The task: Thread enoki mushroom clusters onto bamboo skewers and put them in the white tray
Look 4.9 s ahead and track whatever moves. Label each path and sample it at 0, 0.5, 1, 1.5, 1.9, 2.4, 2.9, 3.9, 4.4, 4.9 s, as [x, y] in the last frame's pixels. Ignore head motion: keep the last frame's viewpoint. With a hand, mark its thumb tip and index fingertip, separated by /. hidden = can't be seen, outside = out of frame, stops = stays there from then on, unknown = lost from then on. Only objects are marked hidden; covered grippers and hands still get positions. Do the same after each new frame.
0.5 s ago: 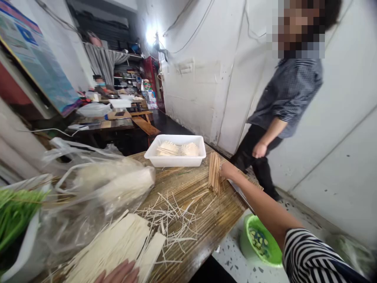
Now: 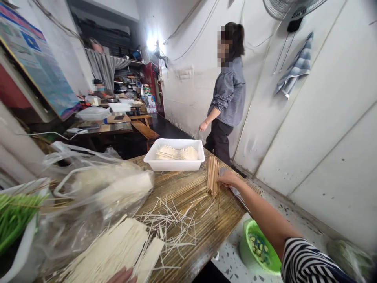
bamboo skewer: [219, 191] [199, 225] [195, 261] [176, 272] [209, 215] [194, 259] [195, 259] hidden hidden [180, 245]
right hand: [216, 176]/[218, 175] [207, 237]/[205, 237] [190, 259]/[184, 270] [202, 230]/[189, 233] [206, 213]/[201, 220] [205, 267]/[192, 266] [206, 267]/[192, 263] unknown

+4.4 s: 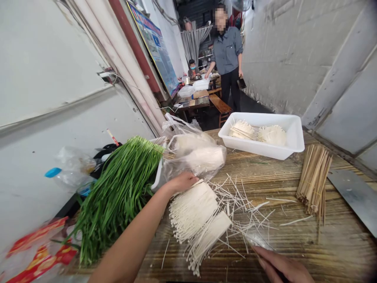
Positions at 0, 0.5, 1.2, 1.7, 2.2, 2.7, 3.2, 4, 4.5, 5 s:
bamboo skewer: hidden [248, 242] [229, 223] [231, 225] [231, 224] [231, 225] [236, 209] [228, 194] [225, 193] [225, 192]
left hand: [200, 179]/[192, 187] [201, 183]/[202, 182] [198, 180]/[198, 179] [202, 195]/[202, 185] [203, 197]/[201, 184] [203, 197]/[196, 192] unknown

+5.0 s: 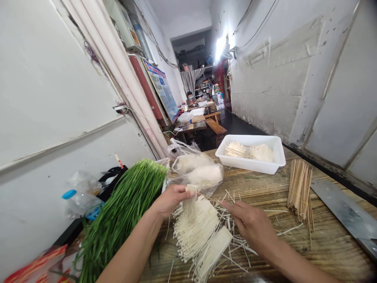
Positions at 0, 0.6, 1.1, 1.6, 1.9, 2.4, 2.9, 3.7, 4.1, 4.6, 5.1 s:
bamboo skewer: [223, 203] [225, 202] [224, 201] [226, 199] [235, 224] [252, 256] [251, 262] [263, 259] [277, 250] [281, 250] [289, 251]
enoki mushroom cluster: [190, 202] [192, 204] [195, 205] [200, 200] [218, 231] [225, 269] [223, 277] [228, 271] [232, 276] [235, 277] [238, 280]
left hand: [196, 193]/[197, 196] [198, 197]/[200, 199] [202, 198]/[204, 198] [205, 195]/[207, 193] [214, 227]/[223, 219] [224, 266]/[236, 259] [221, 275]/[233, 264] [227, 275]/[236, 261] [232, 276]/[243, 263] [232, 277]/[245, 266] [235, 281]/[250, 268]
right hand: [234, 211]/[221, 203] [233, 208]/[221, 203] [230, 205]/[219, 201] [233, 205]/[222, 199] [239, 229]/[224, 221] [249, 269]/[231, 255] [250, 275]/[231, 263] [260, 279]/[237, 264] [261, 274]/[240, 263] [266, 271]/[243, 261] [272, 275]/[248, 263]

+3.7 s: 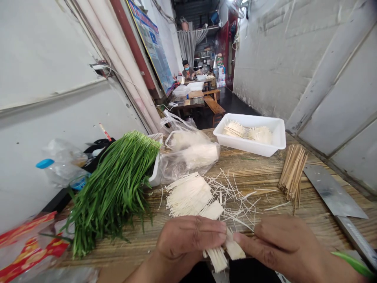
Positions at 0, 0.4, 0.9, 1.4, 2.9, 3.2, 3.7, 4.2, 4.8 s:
bamboo skewer: [259, 236] [276, 230] [282, 231] [292, 233] [254, 200] [255, 201] [266, 201] [277, 202] [267, 204]
enoki mushroom cluster: [224, 248] [228, 253] [232, 254] [235, 256] [222, 208] [232, 214] [247, 206] [260, 199] [251, 202]
left hand: [224, 253]/[238, 243] [228, 253]/[245, 245] [230, 255]/[246, 248] [231, 257]/[253, 251] [229, 196]/[232, 202] [239, 197]/[242, 201] [225, 180]/[227, 181] [196, 174]/[198, 175] [193, 178]/[192, 176]
right hand: [253, 252]/[232, 239] [256, 249]/[235, 239] [262, 248]/[239, 238] [269, 253]/[245, 241] [243, 209]/[239, 205] [248, 206]/[245, 218] unknown

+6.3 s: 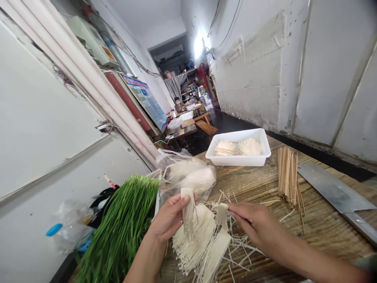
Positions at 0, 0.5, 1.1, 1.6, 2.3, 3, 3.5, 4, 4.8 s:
bamboo skewer: [229, 207] [230, 207] [233, 207] [235, 203] [237, 199] [237, 197] [239, 199] [240, 203] [243, 211]
enoki mushroom cluster: [221, 215] [223, 216] [225, 219] [226, 218] [228, 216] [227, 214] [229, 216] [229, 219] [228, 224]
enoki mushroom cluster: [188, 210] [191, 211] [196, 213] [204, 213] [205, 209] [207, 211] [207, 212] [206, 219] [207, 227]
left hand: [189, 197]/[194, 197] [192, 198]/[195, 198] [198, 200]/[203, 200] [207, 199]/[211, 198] [203, 194]/[206, 191] [208, 195]/[212, 190] [207, 195]/[209, 188] [210, 201]/[213, 192] [214, 208]/[217, 206]
right hand: [233, 213]/[226, 219] [234, 213]/[229, 223] [235, 213]/[234, 228] [236, 209]/[245, 226] [237, 206]/[242, 222] [236, 205]/[243, 220] [239, 209]/[244, 224] [239, 211]/[242, 226] [240, 218]/[239, 233]

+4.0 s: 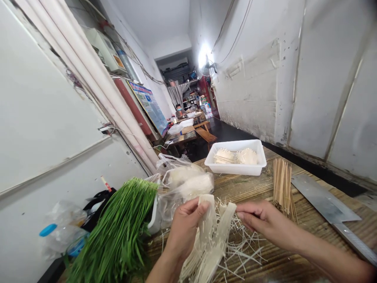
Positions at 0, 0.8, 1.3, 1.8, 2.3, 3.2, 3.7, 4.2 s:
bamboo skewer: [236, 208] [239, 214] [244, 219] [248, 221] [249, 220] [248, 215] [250, 217] hidden
enoki mushroom cluster: [226, 222] [225, 227] [234, 235] [241, 241] [245, 240] [244, 241] [245, 240] hidden
enoki mushroom cluster: [206, 218] [205, 226] [209, 235] [208, 241] [214, 249] [213, 239] [217, 240] [220, 242]
left hand: [209, 204]/[212, 196] [212, 211]/[215, 210] [217, 218]/[220, 220] [215, 221]/[218, 220] [223, 228]/[227, 230] [213, 219]/[219, 216] [215, 222]/[222, 220] [219, 223]/[228, 223]
right hand: [235, 215]/[237, 230] [236, 221]/[235, 236] [243, 228]/[242, 246] [252, 227]/[255, 248] [254, 227]/[259, 247] [252, 225]/[250, 240] [253, 226]/[255, 244] unknown

